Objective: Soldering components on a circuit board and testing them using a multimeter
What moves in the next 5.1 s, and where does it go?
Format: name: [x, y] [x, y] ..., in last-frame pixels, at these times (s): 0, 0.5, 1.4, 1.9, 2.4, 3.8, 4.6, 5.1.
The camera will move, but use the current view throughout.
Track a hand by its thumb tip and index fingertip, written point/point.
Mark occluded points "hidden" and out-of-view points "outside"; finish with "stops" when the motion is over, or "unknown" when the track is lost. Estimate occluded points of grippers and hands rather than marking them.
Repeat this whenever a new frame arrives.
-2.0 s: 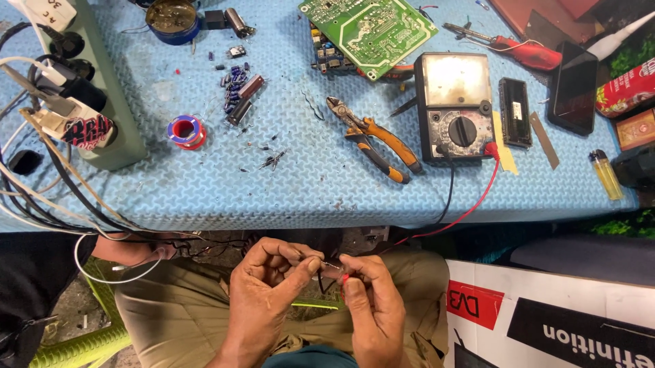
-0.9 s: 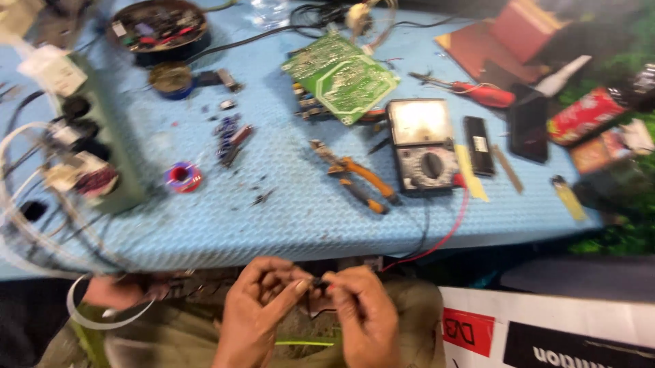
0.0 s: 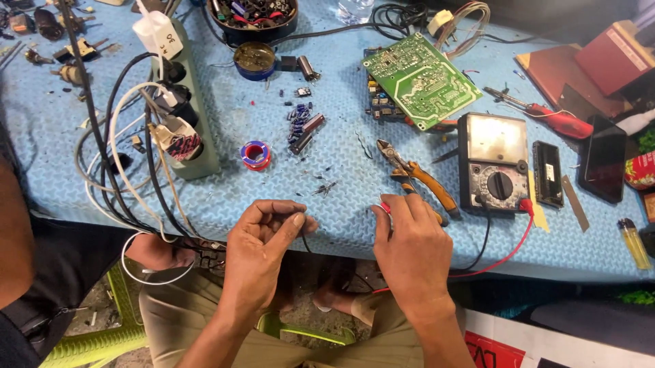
red multimeter probe: [387, 210] [329, 168] [399, 225] [401, 233] [386, 238] [369, 242] [373, 246] [374, 250]
black multimeter probe: [302, 227] [302, 204] [350, 229] [345, 233] [340, 232] [348, 234] [343, 240] [342, 243]
small black diode: hidden hidden [367, 216] [360, 219] [353, 220] [358, 227] [358, 235] [357, 239]
left hand: [299, 218]/[296, 211] [301, 192]/[298, 187] [352, 227]/[354, 215] [347, 224]/[352, 213] [346, 227]/[351, 222] [349, 231]/[352, 230] [343, 239]/[345, 237] [344, 240]/[345, 237]
right hand: [377, 208]/[383, 204] [344, 171]/[333, 171] [373, 218]/[366, 203] [375, 219]/[367, 213] [365, 226]/[359, 223] [373, 250]/[365, 223] [377, 250]/[365, 236] [379, 254]/[369, 237]

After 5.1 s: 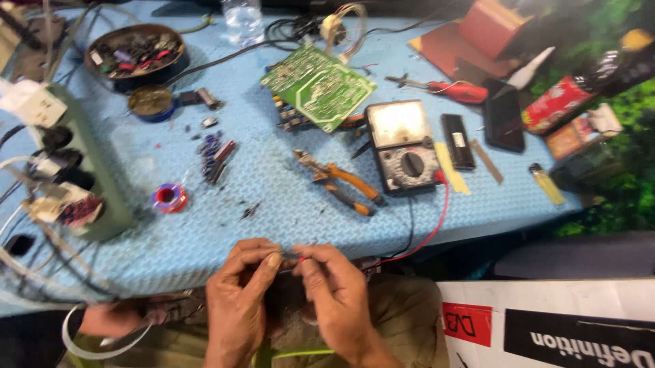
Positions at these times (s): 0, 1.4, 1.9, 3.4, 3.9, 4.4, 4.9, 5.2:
red multimeter probe: [303, 261] [329, 279] [345, 276] [309, 280] [309, 277] [315, 277] [321, 236] [315, 232]
black multimeter probe: [274, 262] [295, 280] [299, 280] [285, 275] [285, 279] [289, 278] [291, 236] [288, 232]
small black diode: [287, 255] [302, 270] [306, 270] [295, 268] [296, 272] [299, 271] [300, 227] [297, 222]
left hand: [276, 258]/[277, 255] [298, 279]/[303, 278] [297, 278]/[305, 276] [284, 274]/[286, 271] [284, 275]/[287, 273] [287, 276]/[288, 276] [291, 233]/[294, 230] [288, 227]/[291, 224]
right hand: [308, 264]/[297, 249] [304, 277]/[306, 275] [320, 272]/[318, 268] [314, 288]/[307, 257] [313, 283]/[306, 270] [320, 281]/[309, 268] [326, 242]/[317, 225] [319, 237]/[310, 218]

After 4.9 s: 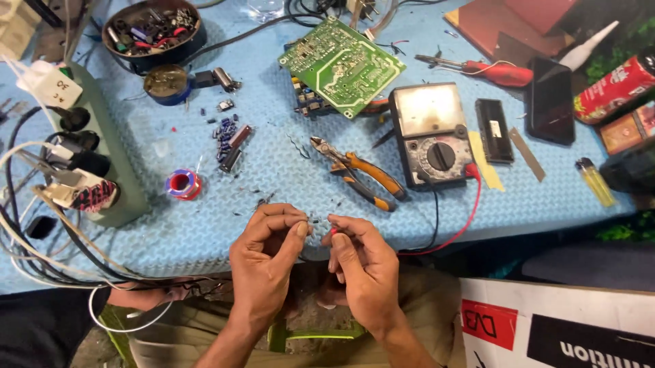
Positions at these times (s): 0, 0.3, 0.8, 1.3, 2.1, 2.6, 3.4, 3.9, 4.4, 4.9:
red multimeter probe: [335, 232] [328, 228] [326, 226] [327, 224] [353, 210] [288, 215] [264, 208] [270, 200] [300, 192] [328, 182]
black multimeter probe: [302, 231] [299, 226] [303, 227] [302, 227] [259, 228] [231, 232] [232, 229] [236, 228] [243, 213] [249, 212]
small black diode: [312, 222] [309, 217] [313, 217] [313, 219] [331, 193] hidden hidden hidden hidden hidden
small black diode: hidden hidden hidden hidden hidden hidden hidden [259, 200] [279, 190] [300, 179]
left hand: [302, 228]/[306, 224] [300, 222]/[303, 218] [303, 224]/[306, 220] [302, 225]/[305, 221] [261, 223]/[266, 220] [232, 226]/[237, 220] [233, 225]/[238, 213] [238, 222]/[242, 212] [249, 199]/[249, 189] [256, 201]/[258, 191]
right hand: [339, 239]/[330, 220] [332, 233]/[323, 212] [332, 225]/[322, 218] [331, 225]/[320, 220] [335, 199]/[336, 197] [281, 209]/[269, 203] [260, 206]/[260, 199] [268, 202]/[279, 205] [281, 186]/[279, 189] [309, 181]/[301, 182]

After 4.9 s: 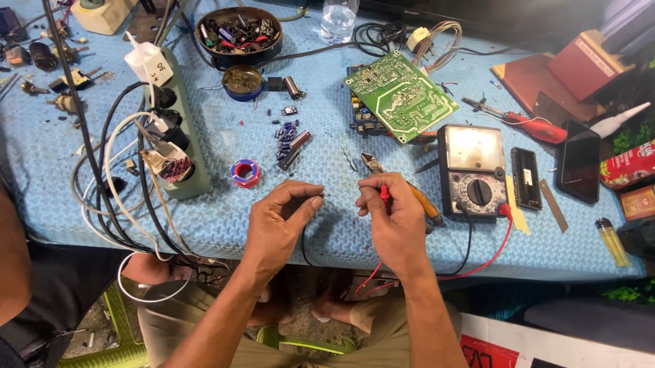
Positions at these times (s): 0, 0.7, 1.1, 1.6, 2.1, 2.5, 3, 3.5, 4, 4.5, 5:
red multimeter probe: [385, 194] [369, 209] [368, 209] [365, 211] [348, 211] [343, 214] [342, 214] [351, 223] [361, 223] [364, 225] [358, 228]
black multimeter probe: [309, 208] [310, 211] [312, 212] [316, 211] [312, 207] [318, 207] [317, 207] [319, 214] stops
small black diode: [359, 187] [333, 201] [331, 200] [331, 202] [324, 197] [332, 203] [329, 202] [329, 209] [334, 208] [335, 207] [329, 206]
left hand: [317, 199]/[320, 190] [321, 203]/[324, 192] [321, 204]/[325, 192] [324, 204]/[322, 196] [320, 202]/[313, 197] [325, 205]/[317, 200] [318, 207]/[315, 204] [321, 212]/[315, 212] [322, 214]/[318, 208] stops
right hand: [368, 191]/[360, 190] [345, 203]/[344, 200] [343, 202]/[344, 198] [338, 204]/[340, 201] [352, 213]/[338, 195] [342, 213]/[337, 202] [339, 215]/[335, 210] [330, 218]/[334, 216] [340, 218]/[344, 214] [341, 216]/[336, 210] [334, 219]/[332, 211]

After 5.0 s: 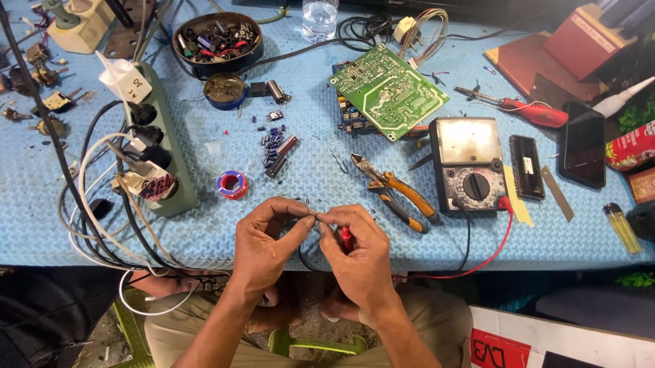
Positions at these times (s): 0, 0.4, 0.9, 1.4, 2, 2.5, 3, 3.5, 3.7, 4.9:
red multimeter probe: [346, 236] [330, 229] [324, 227] [328, 228] [377, 235] [374, 222] [317, 216] [323, 220] [330, 220] [361, 233]
black multimeter probe: [305, 225] [305, 218] [308, 221] [308, 225] [303, 221] [277, 216] [280, 219] [276, 218] [279, 220] [303, 229]
small black diode: [315, 216] [314, 211] [317, 216] [318, 219] [352, 216] hidden hidden hidden hidden hidden
small black diode: hidden hidden hidden hidden hidden hidden hidden [306, 205] [312, 208] [318, 218]
left hand: [310, 221]/[307, 214] [307, 215]/[303, 212] [308, 219]/[304, 216] [309, 222]/[302, 221] [307, 217]/[298, 213] [277, 201]/[271, 201] [277, 209]/[273, 198] [276, 205]/[279, 198] [280, 207]/[283, 197] [312, 216]/[308, 203]
right hand: [321, 229]/[318, 220] [329, 231]/[323, 203] [322, 234]/[319, 221] [326, 234]/[324, 222] [353, 218]/[352, 218] [356, 208]/[354, 204] [307, 216]/[310, 217] [314, 216]/[313, 213] [316, 212]/[309, 204] [328, 219]/[327, 212]

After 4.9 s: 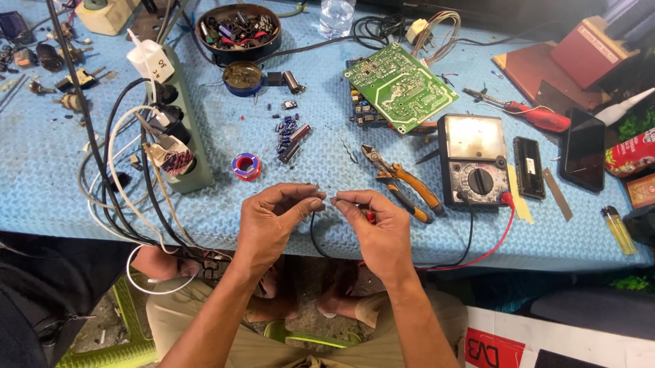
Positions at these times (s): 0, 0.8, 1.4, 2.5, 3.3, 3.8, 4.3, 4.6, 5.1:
red multimeter probe: [369, 216] [366, 216] [361, 219] [346, 212] [352, 210] [405, 209] [356, 212] [352, 211] [346, 210]
black multimeter probe: [313, 210] [318, 215] [317, 213] [320, 211] [319, 213] [305, 202] [283, 199] [285, 199] [297, 203]
small black diode: [329, 199] [329, 203] [327, 204] [331, 206] [334, 205] [377, 188] hidden hidden hidden
left hand: [323, 198]/[319, 185] [325, 208]/[321, 192] [324, 205]/[319, 197] [323, 209]/[315, 204] [324, 210]/[316, 204] [304, 192]/[299, 188] [275, 185]/[271, 181] [280, 187]/[282, 178] [296, 192]/[297, 180]
right hand: [338, 201]/[337, 195] [333, 205]/[335, 202] [333, 210]/[335, 205] [339, 213]/[340, 205] [347, 209]/[344, 200] [380, 192]/[381, 193] [337, 199]/[336, 196] [318, 206]/[310, 200] [328, 196]/[325, 199]

